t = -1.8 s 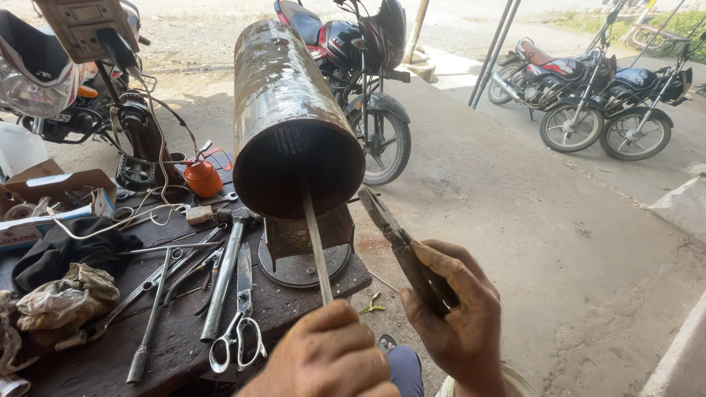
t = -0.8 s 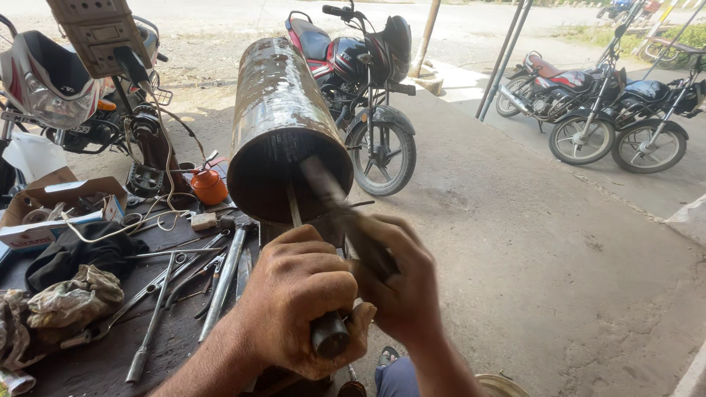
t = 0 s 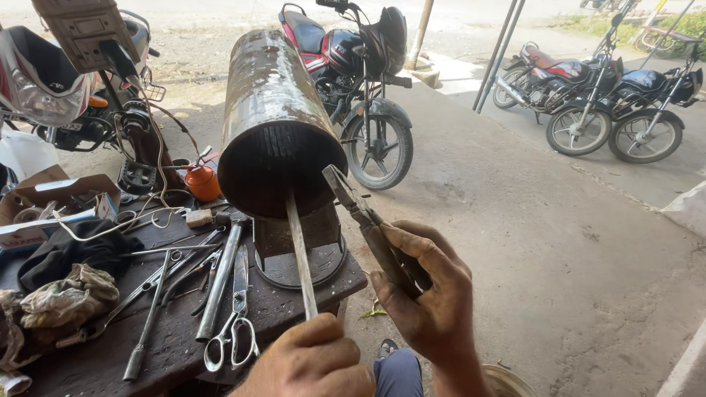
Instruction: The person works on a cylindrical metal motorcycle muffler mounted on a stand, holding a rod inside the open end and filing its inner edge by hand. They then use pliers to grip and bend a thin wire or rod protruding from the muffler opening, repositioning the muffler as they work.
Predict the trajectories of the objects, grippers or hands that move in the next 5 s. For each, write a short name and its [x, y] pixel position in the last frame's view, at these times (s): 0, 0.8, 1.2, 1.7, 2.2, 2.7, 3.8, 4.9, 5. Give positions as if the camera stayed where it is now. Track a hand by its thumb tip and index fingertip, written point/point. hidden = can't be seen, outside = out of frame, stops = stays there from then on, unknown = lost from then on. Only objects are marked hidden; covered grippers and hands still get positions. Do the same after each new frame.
dark-handled combination pliers: [371, 223] [373, 222] [394, 218] [351, 175] [326, 179] [342, 179] [339, 166] [361, 161] [372, 167]
long thin metal file with dark handle: [307, 285] [287, 207] [310, 246] [293, 203] [307, 207] [324, 209] [345, 214] [315, 203] [303, 200]
rusty cylindrical metal muffler: [276, 124] [272, 118] [266, 119] [260, 118] [260, 118] [268, 114] stops
left hand: [378, 385]/[341, 389] [359, 285]/[324, 295] [384, 336]/[350, 346] [383, 282]/[335, 293] [403, 266]/[360, 283] [407, 279]/[384, 276] [420, 294]/[401, 286] [396, 269]/[373, 278] [390, 266]/[366, 285]
right hand: [376, 269]/[382, 230] [384, 269]/[393, 232] [399, 268]/[408, 230] [376, 220]/[369, 179] [362, 199]/[329, 156] [378, 195]/[340, 157] [381, 182]/[336, 148] [422, 208]/[373, 152] [430, 213]/[383, 157]

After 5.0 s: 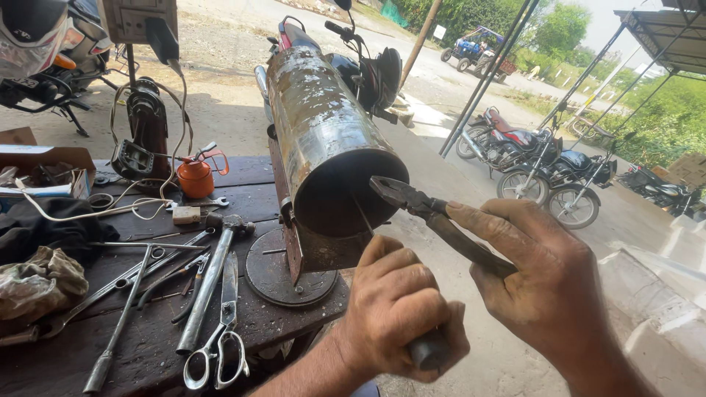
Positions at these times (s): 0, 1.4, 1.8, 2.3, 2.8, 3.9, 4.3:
dark-handled combination pliers: [437, 212] [400, 190] [406, 181] [399, 185] [413, 185] [409, 179] [405, 194]
long thin metal file with dark handle: [370, 230] [381, 240] [382, 228] [381, 237] [398, 240] [377, 224] [381, 233]
left hand: [447, 306]/[430, 322] [464, 303]/[447, 320] [475, 294]/[455, 310] [464, 319]/[448, 324] [480, 328]/[467, 318] [468, 312]/[449, 318] [462, 320]/[450, 322]
right hand: [481, 262]/[457, 207] [446, 215]/[409, 184] [461, 212]/[424, 174] [442, 210]/[408, 174] [452, 214]/[421, 175] [452, 218]/[427, 174] [450, 211]/[415, 176]

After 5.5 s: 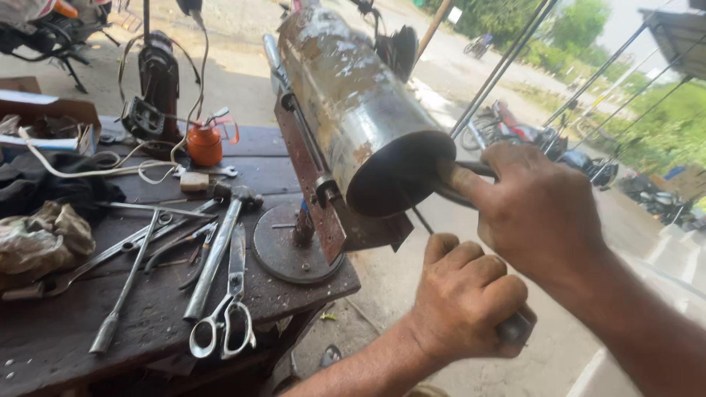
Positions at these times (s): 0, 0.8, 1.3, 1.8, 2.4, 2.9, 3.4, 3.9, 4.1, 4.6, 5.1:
dark-handled combination pliers: [443, 178] [498, 177] [389, 112] [413, 115] [436, 163] [443, 177] [401, 245] [435, 237] [358, 235] [419, 229] [426, 259]
long thin metal file with dark handle: [428, 229] [392, 227] [373, 234] [362, 252] [347, 260] [353, 246] [342, 244] [341, 247] [335, 252] stops
rusty cylindrical metal muffler: [364, 112] [364, 112] [364, 112] [364, 112] [358, 120] [356, 122] stops
left hand: [517, 303]/[503, 303] [449, 318]/[424, 327] [422, 333]/[393, 351] [442, 381]/[389, 381] outside/[372, 388] [408, 396]/[380, 376] [404, 369]/[370, 362] [405, 361]/[360, 351] [399, 360]/[352, 353] [387, 362]/[351, 353] [390, 366]/[342, 353]
right hand: [485, 179]/[447, 163] [468, 200]/[496, 172] [387, 125]/[414, 94] [401, 132]/[430, 102] [399, 171]/[427, 157] [411, 199]/[422, 202] [378, 297]/[414, 248] [394, 288]/[436, 240] [359, 284]/[373, 230] [383, 267]/[425, 211] [398, 320]/[439, 264]

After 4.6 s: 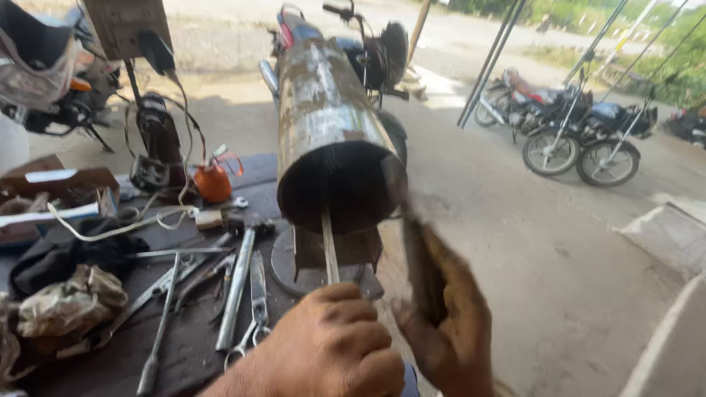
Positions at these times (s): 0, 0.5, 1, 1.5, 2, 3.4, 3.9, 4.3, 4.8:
dark-handled combination pliers: [415, 234] [434, 260] [417, 263] [390, 264] [358, 237] [484, 251] [425, 274] [409, 279] [444, 287]
long thin metal file with dark handle: [332, 271] [329, 272] [373, 256] [351, 249] [350, 253] [334, 248] [323, 287] [330, 210] [334, 264]
left hand: [400, 379]/[361, 375] [403, 382]/[353, 375] [489, 351]/[449, 359] [438, 352]/[399, 348] [441, 347]/[396, 351] [414, 371]/[358, 348] [370, 390]/[341, 391] [385, 305]/[344, 294] [391, 376]/[346, 373]
right hand: [385, 278]/[417, 214] [416, 327]/[449, 263] [423, 315]/[448, 266] [416, 307]/[438, 267] [400, 288]/[410, 246] [423, 302]/[470, 250] [395, 320]/[434, 272] [399, 326]/[426, 283] [422, 329]/[456, 289]

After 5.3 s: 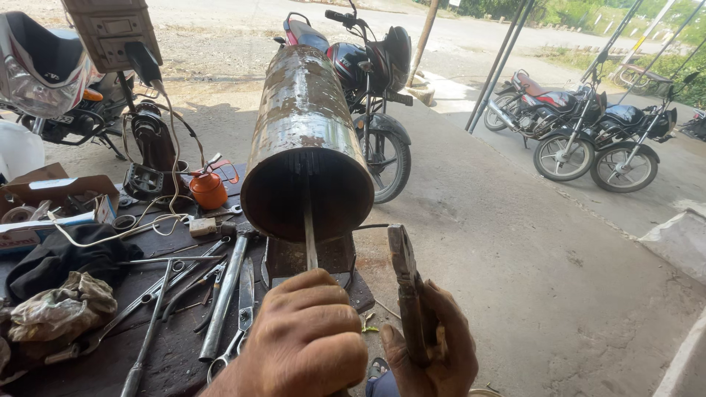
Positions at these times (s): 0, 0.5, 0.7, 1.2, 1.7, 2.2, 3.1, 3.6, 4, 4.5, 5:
dark-handled combination pliers: [408, 286] [351, 239] [478, 228] [453, 187] [428, 250] [462, 287] [357, 234] [471, 209] [488, 229] [393, 192] [432, 156]
long thin metal file with dark handle: [312, 258] [308, 263] [314, 263] [310, 259] [314, 286] [324, 283] [323, 268] [315, 255] [321, 253] [319, 244] [321, 243]
rusty cylindrical metal muffler: [304, 141] [297, 138] [298, 139] [292, 139] [306, 138] [308, 139] [291, 136] [285, 134] [281, 137] [276, 136] [274, 135]
left hand: [379, 359]/[338, 368] [390, 362]/[346, 355] [386, 367]/[342, 359] [400, 375]/[342, 361] [379, 358]/[352, 367] [381, 354]/[370, 362] [393, 372]/[366, 360] [384, 336]/[340, 342] [400, 341]/[356, 349] [413, 353]/[352, 341] [417, 334]/[356, 339]
right hand: [387, 327]/[424, 286] [381, 303]/[372, 241] [424, 281]/[456, 225] [412, 258]/[429, 204] [427, 300]/[454, 243] [432, 312]/[473, 264] [396, 273]/[373, 224] [445, 253]/[491, 190] [461, 268]/[507, 209] [406, 234]/[406, 175] [417, 211]/[417, 146]

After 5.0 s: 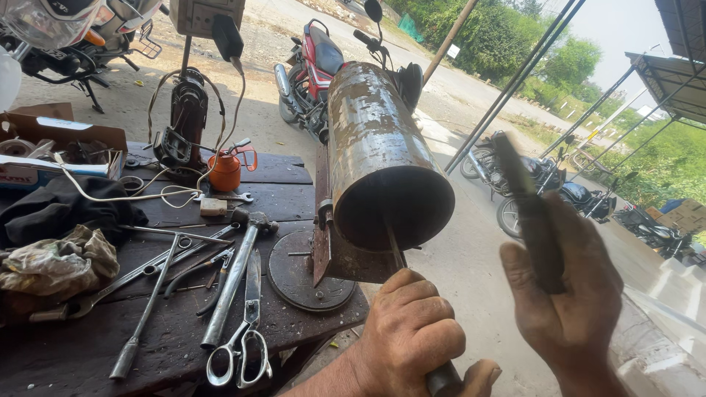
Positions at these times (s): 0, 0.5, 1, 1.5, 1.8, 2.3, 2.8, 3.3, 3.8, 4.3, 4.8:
dark-handled combination pliers: [531, 212] [449, 235] [441, 242] [484, 191] [459, 198] [483, 243] [534, 310] [513, 282] [455, 190] [456, 202] [425, 212]
long thin metal file with dark handle: [400, 261] [402, 257] [402, 257] [401, 260] [400, 258] [392, 255] [393, 264] [402, 257] [399, 248] stops
rusty cylindrical metal muffler: [381, 154] [381, 155] [383, 156] [382, 157] [383, 156] [385, 154] [390, 154] [404, 166] [396, 161] [393, 162] [403, 167]
left hand: [488, 361]/[431, 356] [487, 359]/[437, 352] [471, 342]/[429, 342] [460, 347]/[438, 345] [469, 340]/[437, 342] [459, 328]/[425, 343] [465, 362]/[412, 356] [464, 336]/[430, 342] [455, 315]/[423, 332] [452, 300]/[425, 325] [444, 280]/[421, 316]
right hand: [496, 253]/[527, 202] [487, 258]/[483, 218] [502, 275]/[473, 225] [496, 239]/[500, 206] [496, 238]/[491, 206] [524, 272]/[525, 248] [537, 320]/[543, 301] [547, 297]/[554, 276] [512, 212]/[517, 199] [525, 228]/[526, 210] [487, 227]/[503, 212]

